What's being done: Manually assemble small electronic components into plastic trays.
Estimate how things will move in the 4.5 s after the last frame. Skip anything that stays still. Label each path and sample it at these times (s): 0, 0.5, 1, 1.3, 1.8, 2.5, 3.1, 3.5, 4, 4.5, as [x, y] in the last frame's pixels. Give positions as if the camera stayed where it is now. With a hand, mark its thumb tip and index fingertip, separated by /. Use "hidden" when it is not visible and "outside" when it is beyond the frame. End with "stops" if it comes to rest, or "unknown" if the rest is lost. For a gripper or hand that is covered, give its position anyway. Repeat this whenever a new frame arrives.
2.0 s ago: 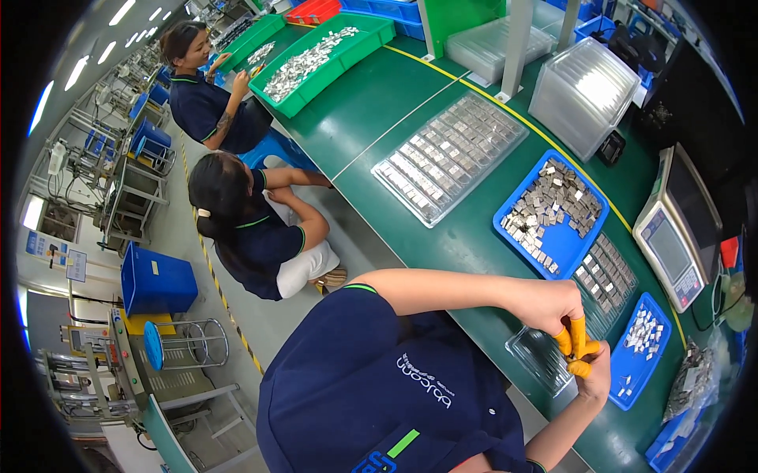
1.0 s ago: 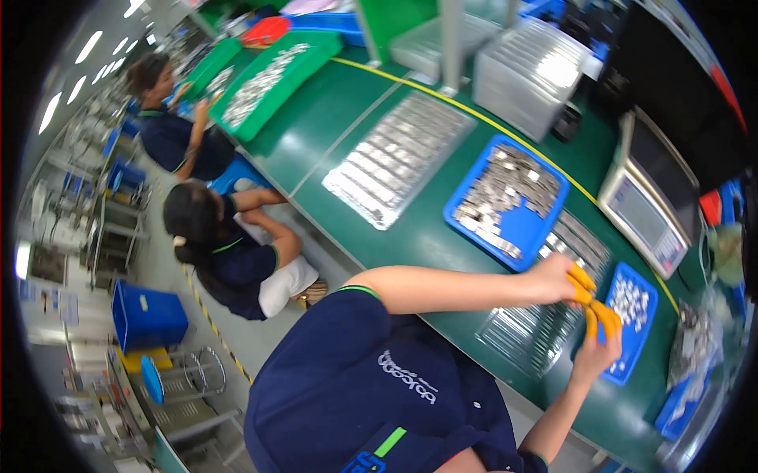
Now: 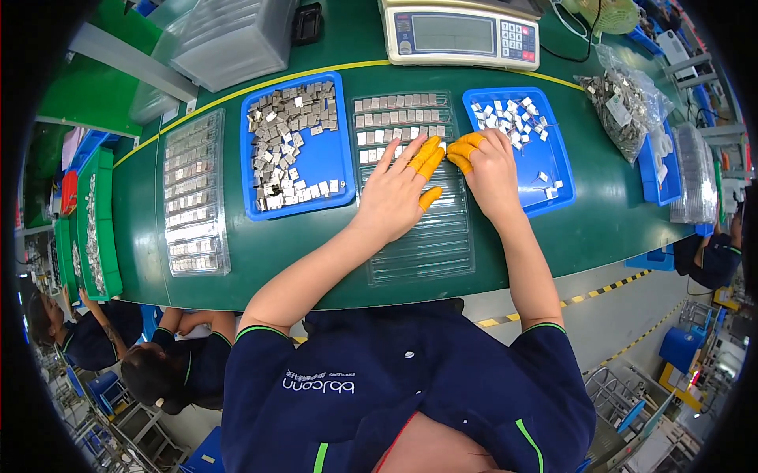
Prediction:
small metal connector shell: hidden hidden hidden hidden [278, 147] [350, 207] [357, 211] [363, 246] [361, 241] [361, 179]
white connector insert: hidden hidden hidden hidden [540, 121] [459, 163] [380, 204] [387, 241] [378, 236] hidden
left hand: [437, 189]/[437, 153] [438, 192]/[438, 153] [253, 163]/[245, 150] [284, 151]/[272, 142] [282, 152]/[274, 148] [351, 209]/[351, 192] [360, 212]/[361, 194] [363, 241]/[371, 224] [361, 238]/[367, 224] [312, 202]/[307, 186]
right hand: [464, 158]/[459, 147] [495, 139]/[496, 126] [501, 153]/[500, 131] [502, 147]/[508, 136] [531, 126]/[537, 115] [467, 169]/[468, 157] [392, 208]/[393, 194] [386, 243]/[382, 225] [377, 242]/[373, 224] [381, 181]/[383, 170]

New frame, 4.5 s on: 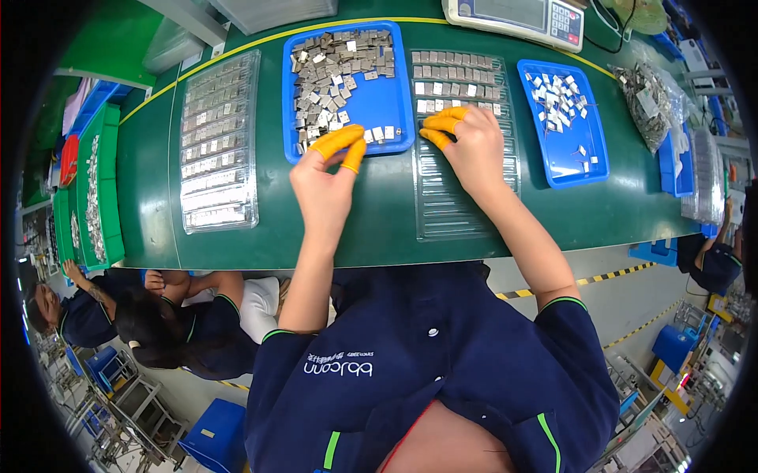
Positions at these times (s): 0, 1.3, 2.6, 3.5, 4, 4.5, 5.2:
small metal connector shell: hidden [379, 116] [425, 162] [432, 189] [444, 179] [436, 124] [433, 124]
white connector insert: hidden [543, 113] [437, 157] [439, 192] [445, 180] hidden hidden
left hand: [360, 149]/[356, 132] [373, 120]/[367, 112] [425, 176]/[426, 145] [422, 194]/[420, 175] [432, 185]/[433, 169] [350, 151]/[344, 134] [365, 140]/[364, 121]
right hand: [432, 134]/[435, 123] [552, 131]/[559, 123] [451, 164]/[448, 142] [445, 199]/[439, 181] [445, 191]/[447, 170] [451, 133]/[451, 122] [550, 126]/[555, 116]

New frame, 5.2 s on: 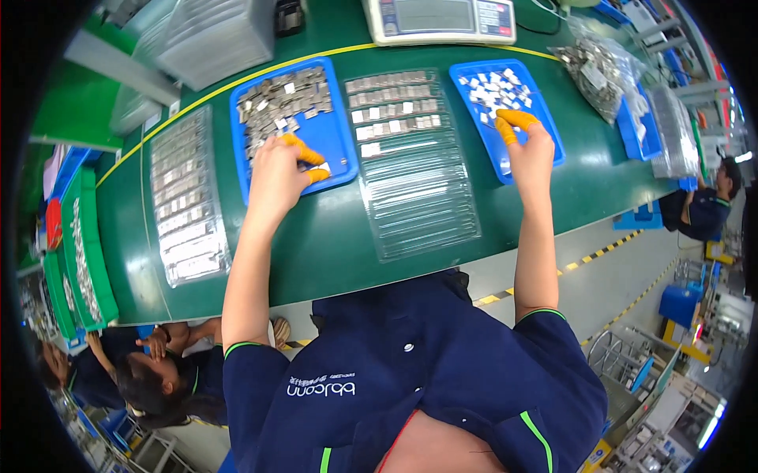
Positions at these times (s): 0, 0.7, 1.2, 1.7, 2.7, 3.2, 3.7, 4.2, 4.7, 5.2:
small metal connector shell: [323, 168] [340, 160] [369, 180] [390, 200] [388, 149] stops
small metal connector shell: hidden hidden hidden hidden hidden [320, 168] [336, 163] [364, 180] [372, 190] [372, 167]
white connector insert: hidden [517, 118] [387, 171] [402, 201] hidden hidden hidden hidden hidden hidden
white connector insert: hidden hidden hidden hidden hidden hidden [536, 145] [375, 178] [383, 187] hidden
left hand: [321, 174]/[318, 156] [332, 168]/[330, 153] [361, 186]/[360, 169] [380, 206]/[382, 188] [308, 168]/[306, 152] [314, 173]/[313, 159] [320, 169]/[324, 154] [356, 185]/[357, 166] [361, 196]/[361, 178] [354, 184]/[351, 165]
right hand: [497, 126]/[501, 115] [523, 132]/[523, 121] [398, 177]/[395, 159] [402, 207]/[396, 189] [400, 153]/[400, 142] [547, 150]/[555, 145] [535, 138]/[545, 134] [391, 181]/[390, 161] [391, 190]/[385, 172] [398, 166]/[397, 152]

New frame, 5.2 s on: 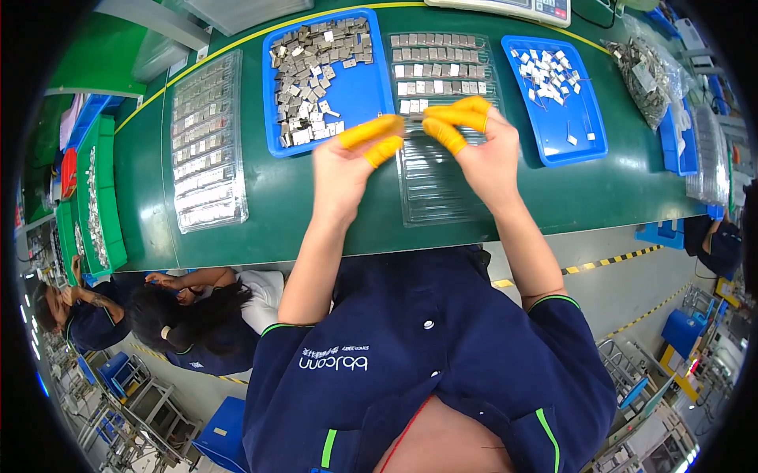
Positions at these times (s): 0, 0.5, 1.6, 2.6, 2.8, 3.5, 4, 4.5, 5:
small metal connector shell: [413, 122] [441, 106] stops
small metal connector shell: hidden [339, 112] [424, 150] [421, 141] [423, 146] [430, 150] [441, 110] hidden hidden
small metal connector shell: hidden hidden hidden hidden hidden hidden hidden [354, 120] [328, 93]
white connector insert: hidden hidden [540, 109] [437, 136] [435, 143] hidden hidden hidden hidden
left hand: [390, 140]/[388, 119] [324, 119]/[326, 102] [412, 161]/[415, 140] [411, 153]/[407, 132] [413, 156]/[409, 136] [419, 160]/[419, 139] [331, 115]/[328, 98] [345, 123]/[342, 113] [326, 98]/[322, 89]
right hand: [439, 128]/[439, 112] [460, 113]/[461, 102] [551, 119]/[551, 108] [451, 142]/[449, 128] [445, 153]/[444, 140] [439, 158]/[440, 144] [458, 120]/[459, 108] [574, 138]/[582, 137] [573, 121]/[577, 117]

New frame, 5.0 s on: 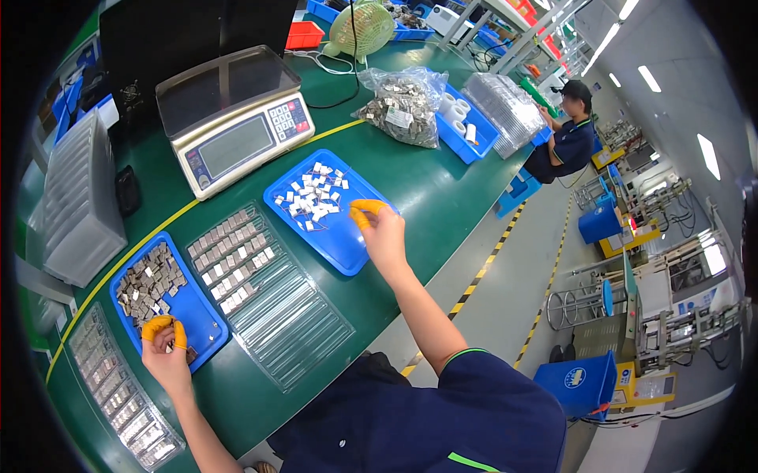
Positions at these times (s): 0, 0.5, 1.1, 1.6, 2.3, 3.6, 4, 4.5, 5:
small metal connector shell: [174, 320] [185, 316] [218, 308] [229, 311] [238, 314] hidden hidden hidden hidden
white connector insert: [353, 207] [221, 271] [222, 302] [236, 308] hidden hidden hidden hidden hidden
left hand: [175, 325]/[168, 319] [190, 322]/[179, 311] [217, 318]/[210, 309] [226, 323]/[219, 311] [231, 321]/[230, 310] [192, 299]/[182, 291] [196, 291]/[188, 282] [198, 286]/[187, 278] [193, 292]/[181, 283]
right hand: [356, 214]/[357, 207] [234, 277]/[229, 263] [233, 307]/[225, 295] [243, 315]/[233, 300] [247, 317]/[240, 309] unknown

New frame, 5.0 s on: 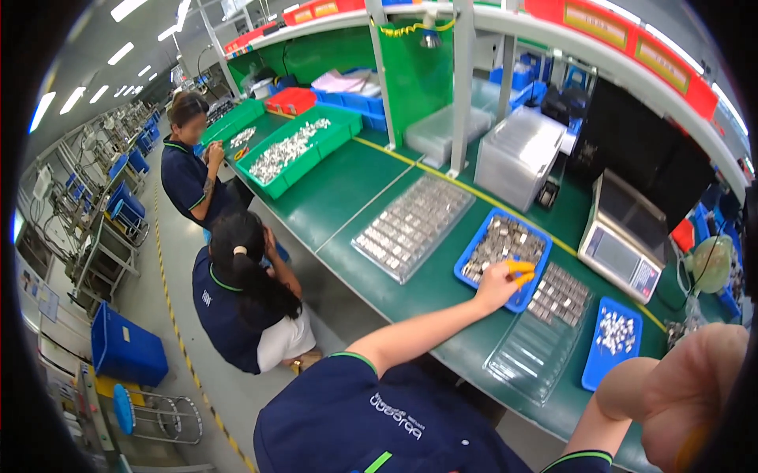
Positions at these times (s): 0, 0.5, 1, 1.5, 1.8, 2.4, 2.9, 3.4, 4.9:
small metal connector shell: hidden [545, 315] [540, 333] [554, 324] stops
small metal connector shell: hidden hidden hidden hidden hidden [490, 267] [510, 285] [524, 328] [556, 328]
white connector insert: hidden hidden hidden hidden hidden [601, 333] [609, 332] [546, 324] hidden
left hand: [531, 279]/[532, 268] [537, 315]/[538, 311] [530, 340]/[534, 333] [513, 363]/[522, 355] [512, 358]/[521, 351] [493, 265]/[494, 254] [511, 286]/[514, 278] [527, 322]/[532, 311] [484, 276]/[487, 265]

